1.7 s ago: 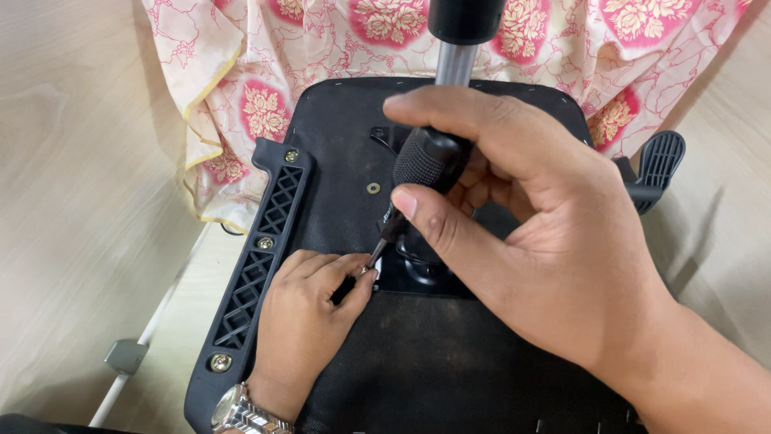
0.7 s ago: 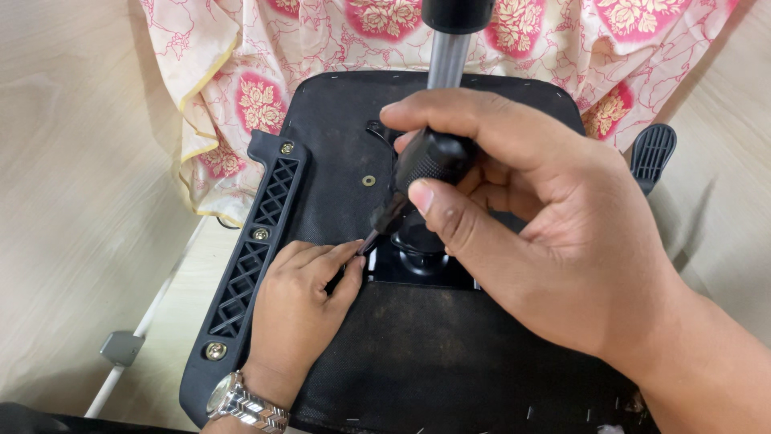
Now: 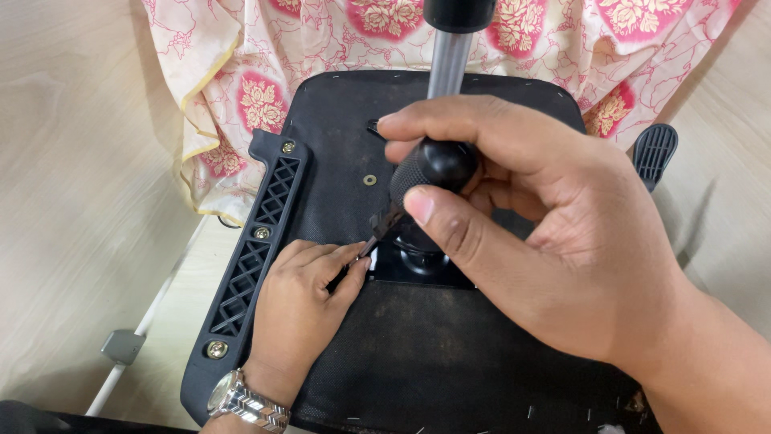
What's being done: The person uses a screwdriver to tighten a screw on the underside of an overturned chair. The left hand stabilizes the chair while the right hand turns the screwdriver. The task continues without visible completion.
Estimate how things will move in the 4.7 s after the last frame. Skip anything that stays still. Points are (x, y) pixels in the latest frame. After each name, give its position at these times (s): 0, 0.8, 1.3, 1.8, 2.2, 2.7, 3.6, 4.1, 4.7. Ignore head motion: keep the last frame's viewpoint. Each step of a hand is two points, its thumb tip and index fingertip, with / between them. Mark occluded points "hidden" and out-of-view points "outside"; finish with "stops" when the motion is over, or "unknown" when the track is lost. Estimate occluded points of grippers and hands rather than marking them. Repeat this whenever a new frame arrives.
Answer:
black-handled screwdriver: (413, 181) (405, 181) (420, 170) (427, 170) (428, 164) (428, 166) (425, 165) (442, 164) (441, 157)
right hand: (427, 209)/(406, 132) (414, 214)/(391, 112) (398, 201)/(417, 106) (416, 196)/(412, 118) (428, 176)/(419, 103) (440, 172)/(435, 96) (427, 191)/(418, 84) (432, 183)/(431, 110) (422, 168)/(436, 84)

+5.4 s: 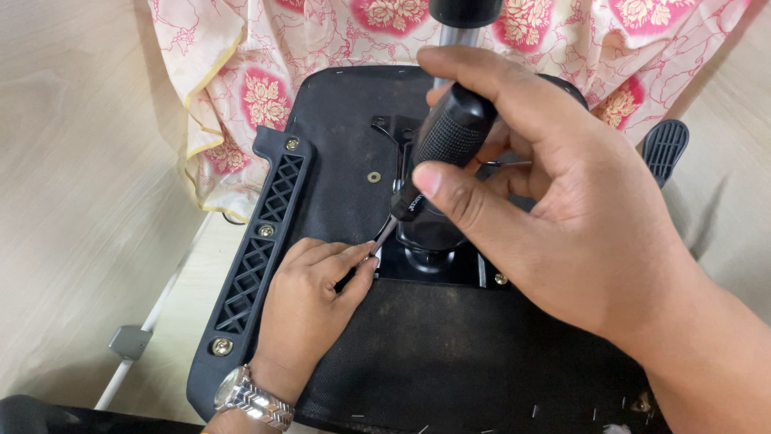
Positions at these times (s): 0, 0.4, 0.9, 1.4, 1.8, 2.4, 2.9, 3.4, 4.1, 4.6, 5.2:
black-handled screwdriver: (437, 156) (433, 155) (428, 164) (428, 164) (423, 162) (440, 163) (440, 171) (449, 178) (455, 167) (438, 153) (422, 164)
right hand: (433, 182)/(438, 76) (409, 182)/(423, 107) (410, 193)/(418, 93) (409, 187)/(416, 83) (400, 189)/(413, 96) (403, 182)/(428, 115) (406, 194)/(441, 129) (412, 197)/(426, 150) (413, 182)/(443, 130) (408, 172)/(438, 67) (391, 193)/(405, 98)

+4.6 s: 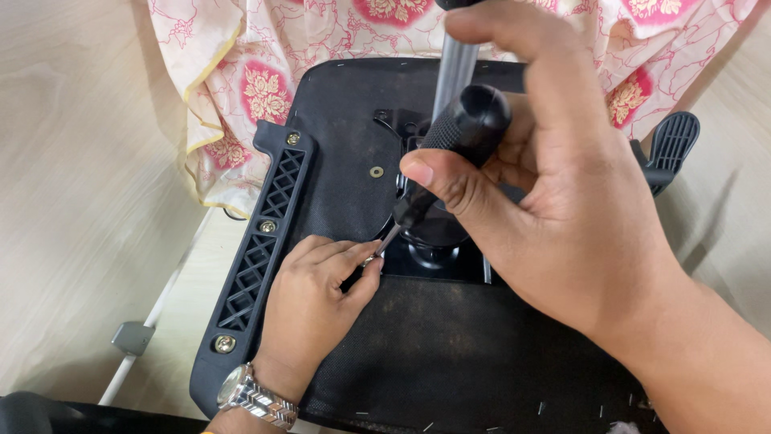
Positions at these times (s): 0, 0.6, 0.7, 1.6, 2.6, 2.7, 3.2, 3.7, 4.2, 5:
black-handled screwdriver: (446, 149) (428, 161) (435, 162) (434, 162) (437, 151) (436, 153) (426, 158) (423, 153) (420, 147) (422, 143)
right hand: (414, 170)/(446, 61) (396, 191)/(411, 92) (398, 189)/(424, 96) (392, 191)/(418, 83) (426, 171)/(435, 76) (430, 173)/(429, 81) (392, 184)/(416, 83) (421, 184)/(417, 59) (426, 177)/(424, 58) (417, 175)/(432, 55)

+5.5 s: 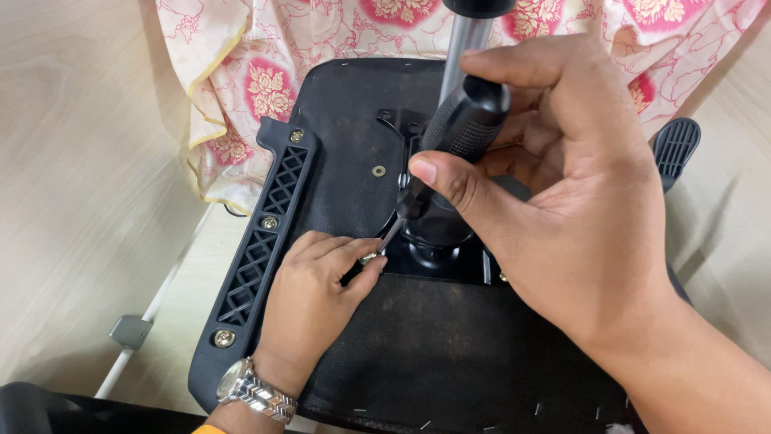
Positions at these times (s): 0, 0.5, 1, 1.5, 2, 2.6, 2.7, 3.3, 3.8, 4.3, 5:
black-handled screwdriver: (446, 146) (439, 151) (440, 146) (427, 155) (427, 158) (422, 148) (423, 148) (428, 140) (434, 148) (438, 146) (419, 157)
right hand: (423, 169)/(476, 72) (419, 176)/(437, 64) (420, 176)/(442, 71) (430, 184)/(420, 65) (400, 187)/(418, 82) (414, 176)/(426, 61) (406, 179)/(422, 65) (431, 172)/(448, 39) (427, 181)/(443, 65) (423, 173)/(442, 63) (408, 188)/(421, 77)

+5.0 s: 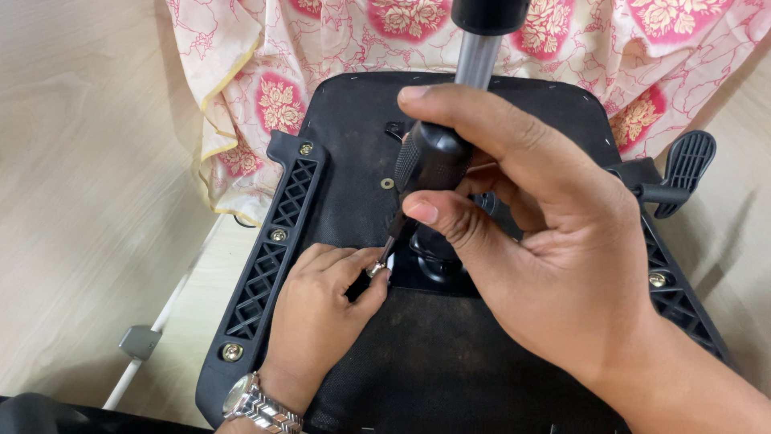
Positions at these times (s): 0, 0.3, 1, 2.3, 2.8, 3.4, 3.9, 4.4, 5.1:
black-handled screwdriver: (422, 180) (426, 187) (447, 171) (448, 160) (429, 164) (438, 168) (434, 174) (424, 170) (421, 171)
right hand: (411, 210)/(423, 102) (406, 220)/(430, 108) (417, 202)/(450, 98) (430, 190)/(456, 82) (422, 196)/(437, 78) (413, 201)/(434, 78) (399, 196)/(426, 85) (421, 206)/(424, 77) (422, 205)/(422, 89)

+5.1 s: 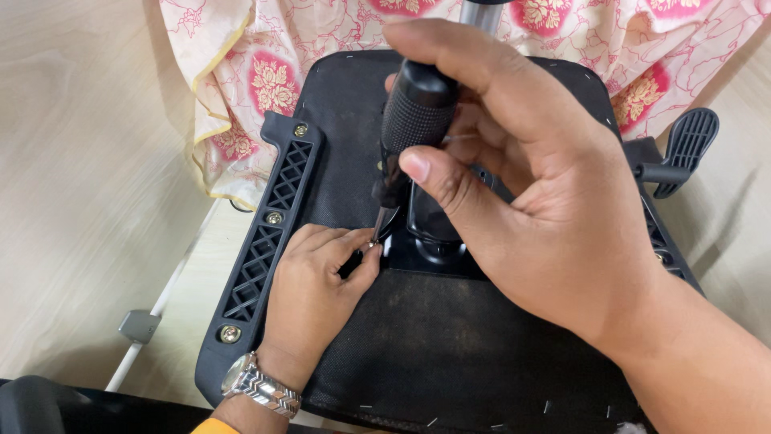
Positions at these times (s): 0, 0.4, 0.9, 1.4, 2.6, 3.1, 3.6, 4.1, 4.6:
right hand: (411, 171)/(408, 45) (399, 172)/(408, 41) (387, 150)/(424, 32) (400, 154)/(433, 29) (394, 161)/(412, 38) (381, 172)/(421, 56) (375, 163)/(406, 39) (381, 164)/(394, 28) (399, 167)/(442, 2)

